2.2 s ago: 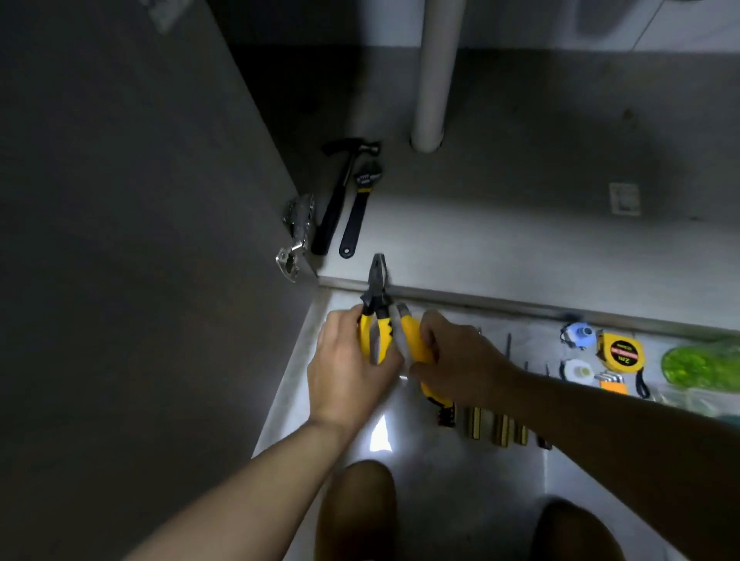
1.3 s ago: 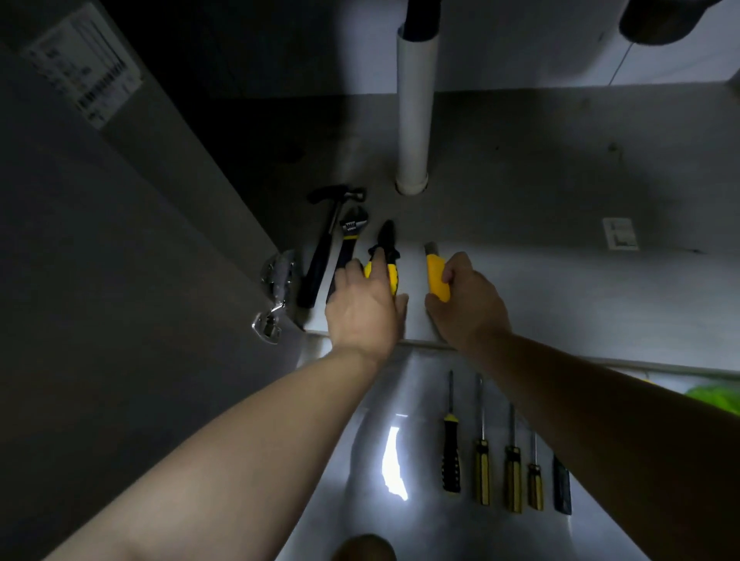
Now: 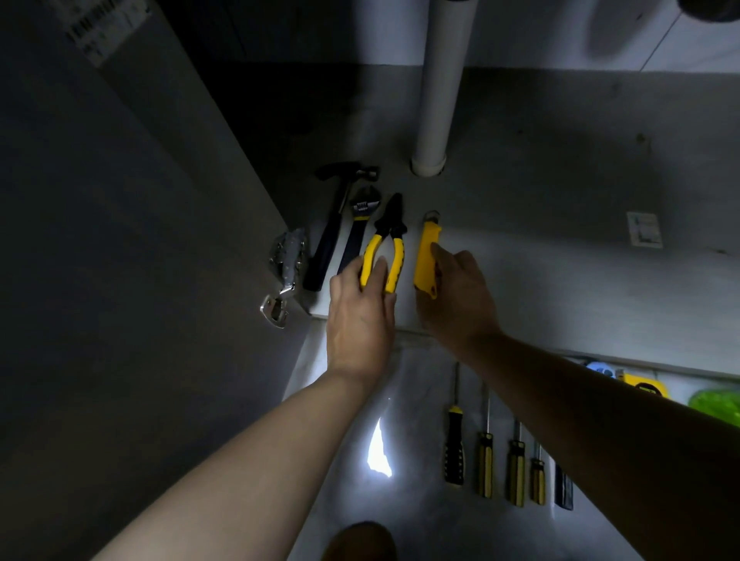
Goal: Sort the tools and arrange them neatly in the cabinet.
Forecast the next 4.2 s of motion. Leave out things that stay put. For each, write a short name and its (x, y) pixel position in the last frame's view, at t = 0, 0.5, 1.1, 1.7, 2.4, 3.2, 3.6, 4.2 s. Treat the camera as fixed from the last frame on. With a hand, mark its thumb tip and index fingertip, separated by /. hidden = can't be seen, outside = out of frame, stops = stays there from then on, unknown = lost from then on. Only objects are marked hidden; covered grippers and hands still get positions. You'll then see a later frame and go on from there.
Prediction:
screwdriver with black dotted grip: (454, 428) (454, 428) (455, 431) (465, 453) (475, 267) (462, 254) (464, 255) (470, 260)
yellow striped screwdriver: (486, 440) (486, 440) (488, 436) (482, 451) (525, 273) (485, 255) stops
left hand: (387, 295)/(380, 258) (422, 358)/(419, 346) (454, 488)/(462, 437) (449, 503)/(465, 449) (475, 312)/(476, 263) (461, 301)/(461, 252) (461, 304)/(463, 253) (459, 313)/(463, 249)
right hand: (422, 287)/(432, 250) (481, 350)/(471, 333) (487, 456)/(489, 454) (476, 484)/(487, 491) (515, 297)/(522, 305) (484, 278)/(495, 276) (478, 282)/(494, 273) (489, 299)/(507, 290)

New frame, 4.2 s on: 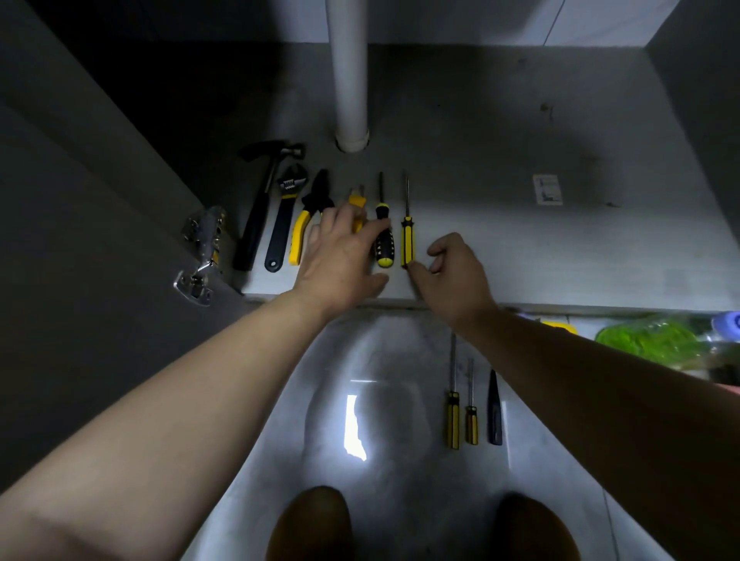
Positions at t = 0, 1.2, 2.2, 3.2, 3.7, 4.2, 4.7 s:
long yellow striped screwdriver: (453, 396) (437, 416) (438, 252) (436, 218) stops
small yellow screwdriver: (472, 406) (463, 412) (432, 384) (460, 232) (456, 232) stops
left hand: (386, 278)/(384, 216) (416, 463)/(435, 432) (438, 314)/(440, 276) (437, 268)/(433, 215) (445, 268)/(438, 211) (442, 268)/(434, 214) (462, 281)/(465, 233)
right hand: (412, 262)/(428, 252) (459, 456)/(473, 435) (448, 413)/(449, 411) (455, 250)/(475, 244) (458, 251)/(464, 247) (455, 249)/(463, 245) (491, 278)/(498, 293)

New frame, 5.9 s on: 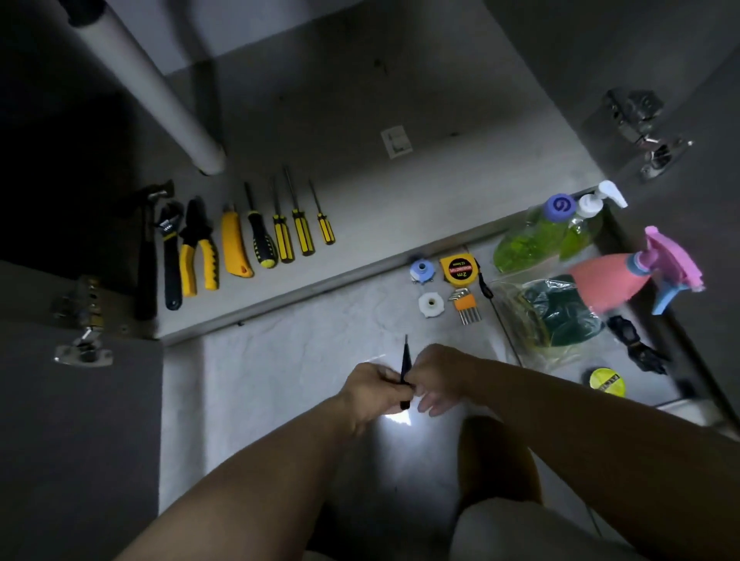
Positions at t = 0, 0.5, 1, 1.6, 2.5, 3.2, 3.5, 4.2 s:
black tweezers: (406, 372) (314, 239) (350, 195) (339, 212) stops
hex key set in orange holder: (465, 304) (465, 304) (465, 304) (465, 304) (465, 304) (453, 307) (443, 305) (327, 331)
left hand: (411, 396)/(406, 391) (323, 262)/(309, 257) (295, 301)/(311, 263) (313, 347)/(310, 274) (330, 338)/(316, 282) (332, 322)/(324, 282) (393, 335)/(395, 312) (330, 323)/(334, 318)
right hand: (405, 382)/(412, 389) (324, 272)/(313, 266) (343, 210)/(360, 207) (338, 233)/(353, 222) (454, 310)/(460, 311) (454, 324)/(462, 316) (451, 313)/(451, 318) (458, 289)/(452, 258)

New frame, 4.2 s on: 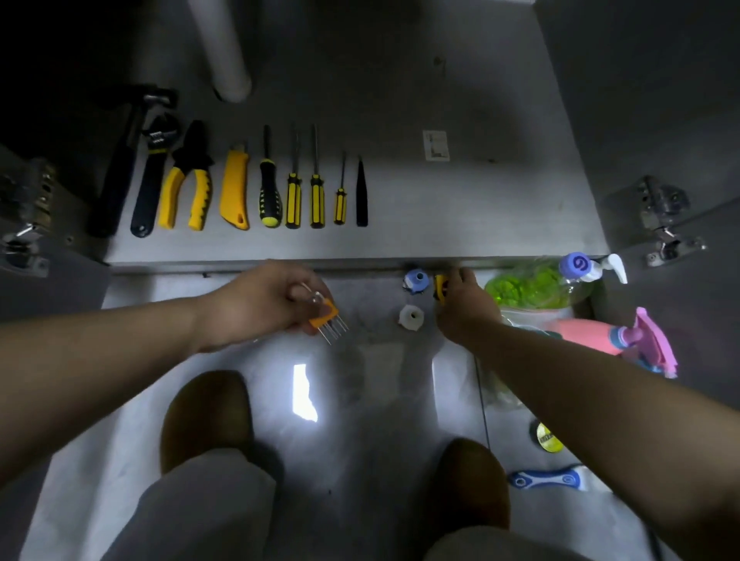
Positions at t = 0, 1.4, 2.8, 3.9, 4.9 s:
hex key set in orange holder: (325, 316) (252, 151) (328, 105) (331, 115) (331, 115)
yellow tape measure: (443, 288) (368, 126) hidden (378, 126) (378, 126)
left hand: (329, 307)/(333, 304) (217, 146)/(236, 145) (220, 158)/(230, 150) (320, 229)/(335, 236) (392, 337)/(422, 314)
right hand: (449, 310)/(451, 278) (372, 146)/(373, 114) (324, 104)/(341, 117) (375, 169)/(359, 182) (430, 303)/(414, 273)

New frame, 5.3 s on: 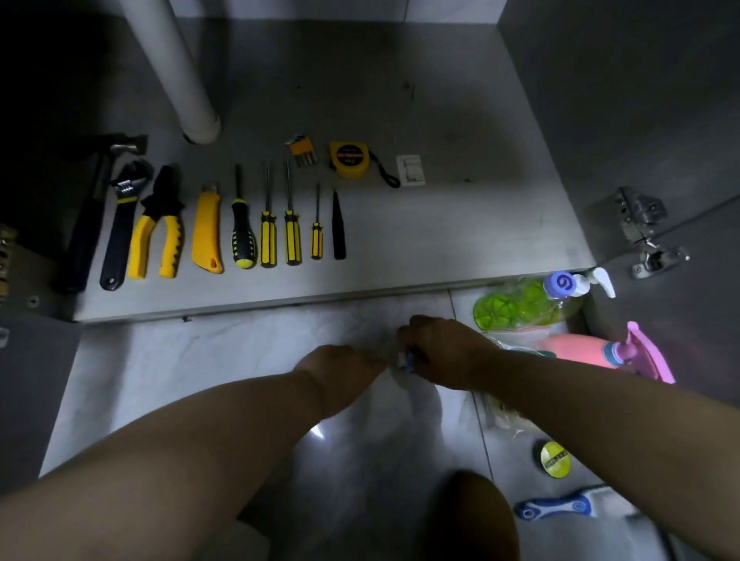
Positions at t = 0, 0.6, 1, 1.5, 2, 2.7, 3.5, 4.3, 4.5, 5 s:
small round blue part: (406, 361) (373, 200) (370, 194) stops
small round white part: (386, 336) (336, 315) (326, 267) (341, 257) (374, 232) stops
blue and white brush: (578, 504) (578, 504) (578, 504) (578, 504) (578, 504) (578, 504) (595, 533) outside outside (463, 232)
left hand: (361, 374)/(382, 356) (339, 325)/(329, 306) (327, 277)/(322, 258) (348, 265)/(338, 241) (325, 320)/(343, 285) (330, 337)/(338, 300) (549, 464)/(587, 489) (435, 429)/(450, 423) (392, 396)/(404, 381) (283, 350)/(312, 278)
right hand: (409, 361)/(404, 350) (372, 195)/(376, 186) (381, 190)/(377, 167) (350, 266)/(344, 246) (380, 221)/(379, 220) (411, 258)/(401, 245) outside/(580, 533) outside outside (458, 266)/(468, 262)

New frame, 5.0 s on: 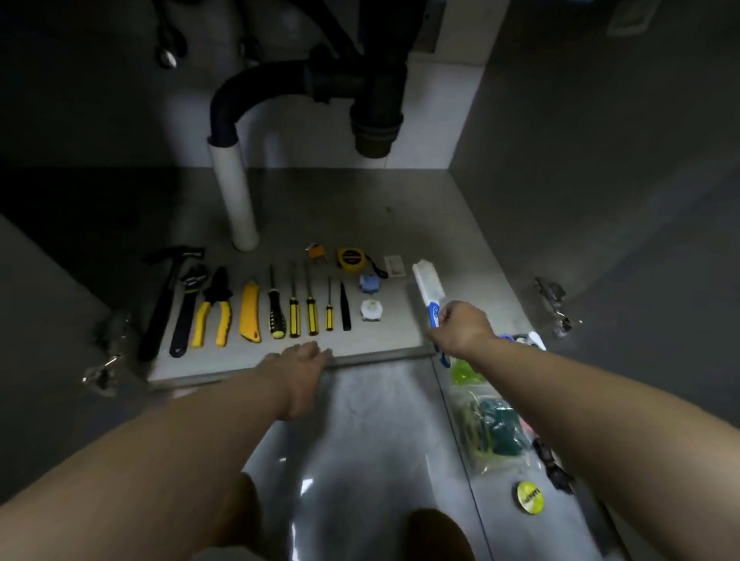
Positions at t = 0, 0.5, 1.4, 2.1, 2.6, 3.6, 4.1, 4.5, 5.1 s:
blue and white brush: (432, 308) (402, 289) (392, 299) stops
tape roll with yellow label: (528, 497) (528, 497) (528, 497) (529, 497) (501, 508) (411, 407) (415, 390) (394, 347) (363, 307)
bundled black cable: (554, 467) (554, 467) (554, 467) (554, 467) (554, 467) (547, 455) (545, 538) (484, 405) (415, 314)
left hand: (311, 395)/(330, 342) (322, 421)/(323, 360) (364, 405)/(358, 365) (449, 456)/(449, 444) (454, 488)/(478, 445) (405, 402)/(409, 408) (407, 387)/(416, 392) (384, 349)/(393, 346) (359, 314)/(362, 303)
right hand: (431, 330)/(438, 328) (400, 310)/(414, 297) (457, 407)/(448, 412) (522, 522)/(538, 490) (494, 511)/(503, 510) (533, 482)/(558, 468) (547, 549)/(548, 559) (485, 413)/(495, 412) (418, 320)/(427, 320)

